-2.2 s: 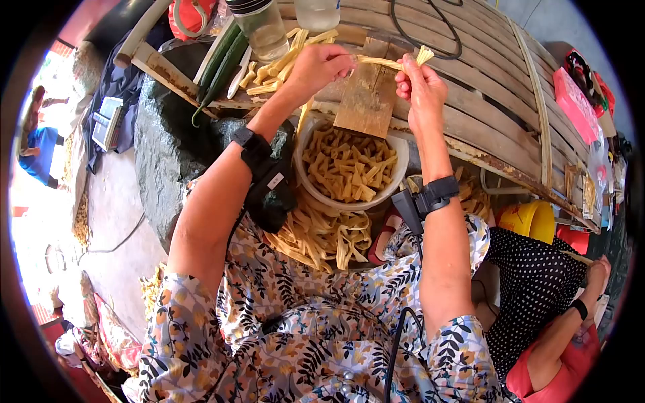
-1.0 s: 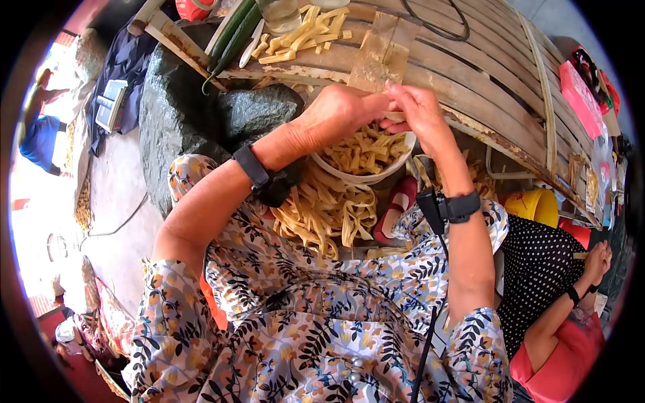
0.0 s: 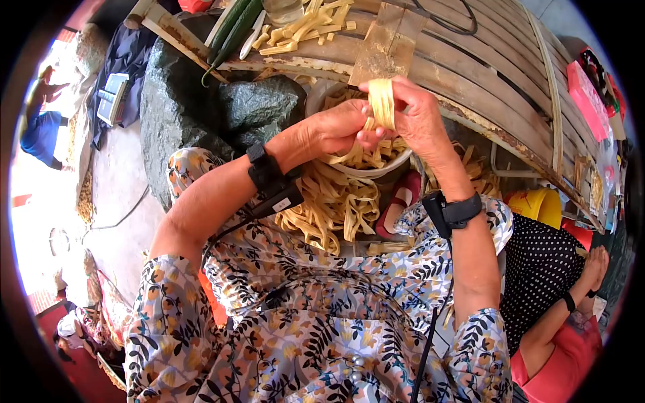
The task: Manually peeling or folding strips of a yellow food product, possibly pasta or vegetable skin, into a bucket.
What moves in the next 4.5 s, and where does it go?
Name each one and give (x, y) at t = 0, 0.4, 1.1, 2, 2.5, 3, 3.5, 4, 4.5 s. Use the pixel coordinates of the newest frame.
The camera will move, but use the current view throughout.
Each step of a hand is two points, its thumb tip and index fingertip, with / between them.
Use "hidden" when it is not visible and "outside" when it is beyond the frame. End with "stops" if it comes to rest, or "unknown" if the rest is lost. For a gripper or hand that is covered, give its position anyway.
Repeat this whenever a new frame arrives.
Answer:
long yellow tofu skin strip: (381, 104) (385, 97) (398, 90) (379, 88) (389, 20) (364, 27) (397, 107) (390, 75) (393, 86)
yellow tofu skin knot: hidden hidden hidden hidden (438, 29) (428, 45) hidden hidden hidden
left hand: (386, 113)/(395, 119) (375, 85)/(377, 98) (385, 90)/(389, 102) (369, 88)/(368, 104) (375, 21)/(374, 27) (359, 31)/(359, 36) (388, 117)/(389, 107) (372, 89)/(377, 105) (376, 79)/(382, 86)
right hand: (371, 112)/(369, 91) (377, 96)/(379, 100) (430, 76)/(426, 71) (397, 87)/(391, 82) (427, 25)/(423, 25) (417, 42)/(416, 43) (392, 89)/(388, 97) (398, 84)/(375, 76) (393, 92)/(401, 77)

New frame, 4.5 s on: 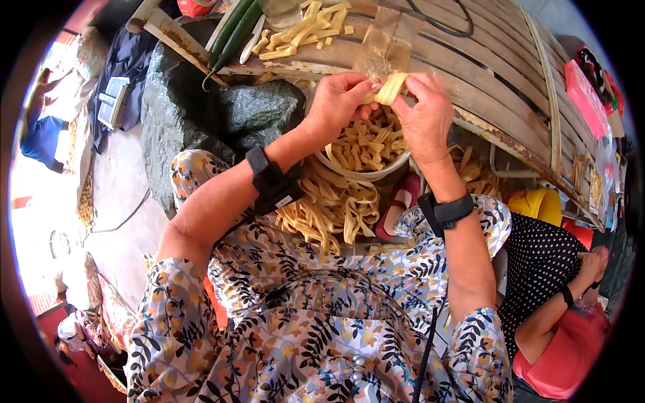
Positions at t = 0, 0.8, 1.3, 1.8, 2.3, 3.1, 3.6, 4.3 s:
long yellow tofu skin strip: (389, 89) (393, 94) (346, 132) (378, 79) (386, 24) (389, 93) (378, 125) (384, 118)
left hand: (372, 82)/(378, 89) (377, 91)/(383, 109) (369, 98)/(369, 113) (366, 79)/(364, 91) (369, 25)/(366, 33) (377, 97)/(375, 91) (358, 106)/(364, 106) (381, 122)/(400, 146)
right hand: (389, 94)/(397, 79) (423, 79)/(421, 77) (381, 99)/(375, 91) (414, 69)/(407, 72) (425, 27)/(415, 29) (401, 80)/(402, 79) (371, 138)/(368, 141) (373, 122)/(367, 111)

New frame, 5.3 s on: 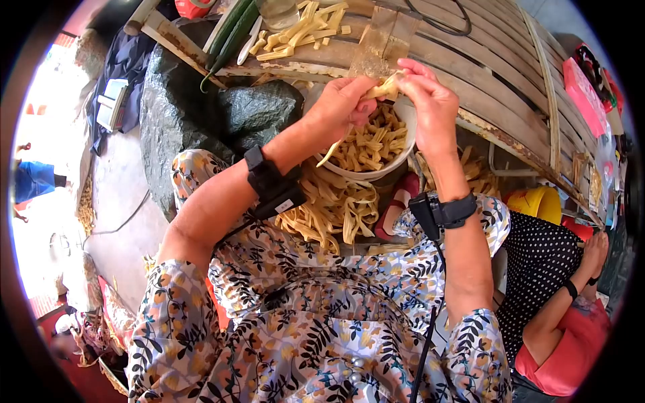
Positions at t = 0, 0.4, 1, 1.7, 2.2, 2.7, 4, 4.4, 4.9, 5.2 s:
long yellow tofu skin strip: (377, 92) (388, 88) (375, 96) (375, 86) (375, 98) (375, 97) (322, 89) (330, 55) (374, 100) (369, 105)
left hand: (376, 79)/(384, 99) (377, 94)/(383, 109) (363, 99)/(368, 112) (361, 86)/(363, 106) (372, 106)/(375, 111) (375, 105)/(367, 99) (309, 33)/(326, 38) (345, 57)/(362, 59) (356, 104)/(361, 100) (356, 92)/(374, 81)
right hand: (403, 79)/(400, 75) (420, 75)/(414, 72) (395, 90)/(389, 85) (393, 69)/(390, 62) (395, 72)/(388, 74) (382, 87)/(385, 88) (339, 124)/(346, 87) (355, 94)/(351, 77) (379, 89)/(381, 100) (377, 88)/(364, 101)

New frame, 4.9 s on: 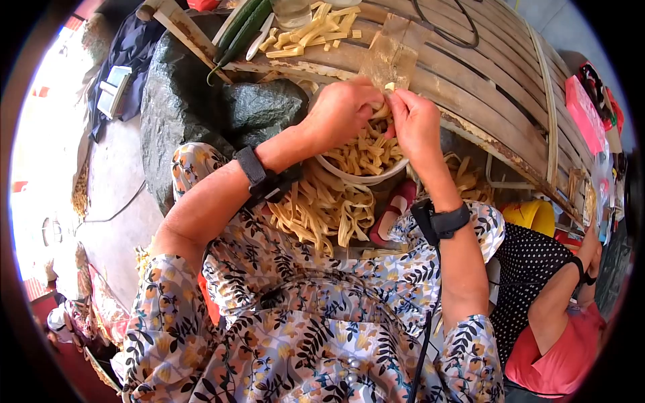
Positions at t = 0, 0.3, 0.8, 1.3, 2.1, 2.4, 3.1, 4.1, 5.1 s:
long yellow tofu skin strip: (382, 106) (378, 110) (373, 86) (374, 101) (363, 142) (371, 104) (363, 100) (390, 147) (394, 56)
left hand: (364, 108)/(370, 105) (367, 97)/(385, 87) (365, 83)/(365, 78) (370, 101)/(373, 91) (371, 129)/(370, 120) (352, 76)/(333, 100) (360, 90)/(370, 100) (384, 109)/(390, 129) (366, 31)/(381, 48)
right hand: (388, 95)/(389, 107) (387, 95)/(373, 106) (383, 94)/(379, 87) (391, 98)/(377, 95) (380, 107)/(366, 119) (378, 117)/(376, 114) (378, 118)/(372, 111) (386, 92)/(383, 97) (430, 61)/(418, 56)

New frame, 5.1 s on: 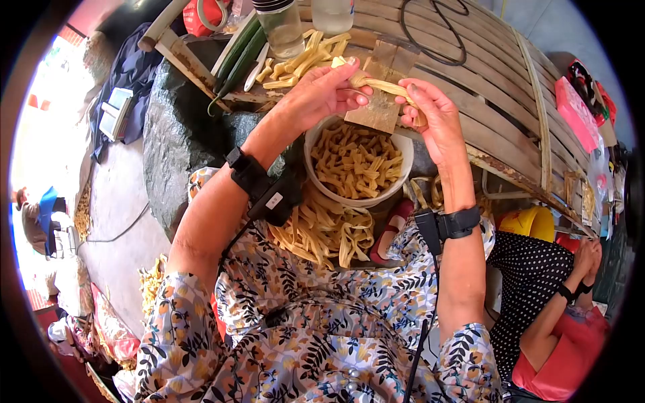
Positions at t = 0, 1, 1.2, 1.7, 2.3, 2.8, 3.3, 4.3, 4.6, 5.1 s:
long yellow tofu skin strip: (381, 86) (368, 62) (360, 77) hidden hidden hidden hidden hidden hidden hidden
long yellow tofu skin strip: hidden hidden hidden hidden hidden (298, 235) (435, 235) (378, 178) (367, 169) (358, 152)
yellow tofu skin knot: hidden (401, 76) (407, 94) hidden hidden hidden hidden hidden hidden hidden
left hand: (355, 64)/(369, 79) (366, 56)/(368, 58) (353, 59)/(363, 76) (331, 134)/(327, 143) (324, 146)/(320, 152) (331, 145)/(327, 154) (387, 167)/(398, 157) unknown
right hand: (414, 88)/(404, 84) (407, 73)/(407, 69) (416, 87)/(410, 86) (354, 219)/(362, 222) (322, 221)/(329, 219) (297, 225)/(300, 229) (625, 201)/(592, 213) unknown

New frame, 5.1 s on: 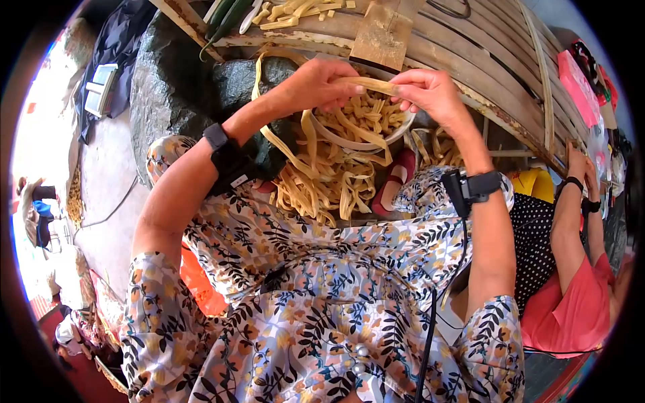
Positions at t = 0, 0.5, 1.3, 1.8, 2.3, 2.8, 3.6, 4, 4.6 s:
long yellow tofu skin strip: (363, 85) (366, 87) (401, 79) (385, 72) (371, 82) (356, 91) outside outside (346, 99)
left hand: (360, 86)/(359, 93) (364, 99)/(362, 88) (399, 73)/(410, 83) (372, 63)/(380, 70) (375, 74)/(369, 73) (367, 69)/(366, 87) outside/(363, 8) outside/(361, 4) (381, 52)/(385, 47)
right hand: (394, 86)/(388, 84) (393, 73)/(400, 80) (400, 84)/(389, 73) (383, 76)/(386, 67) (377, 82)/(376, 80) (409, 62)/(401, 54) outside/(416, 7) outside/(409, 5) (404, 35)/(407, 36)

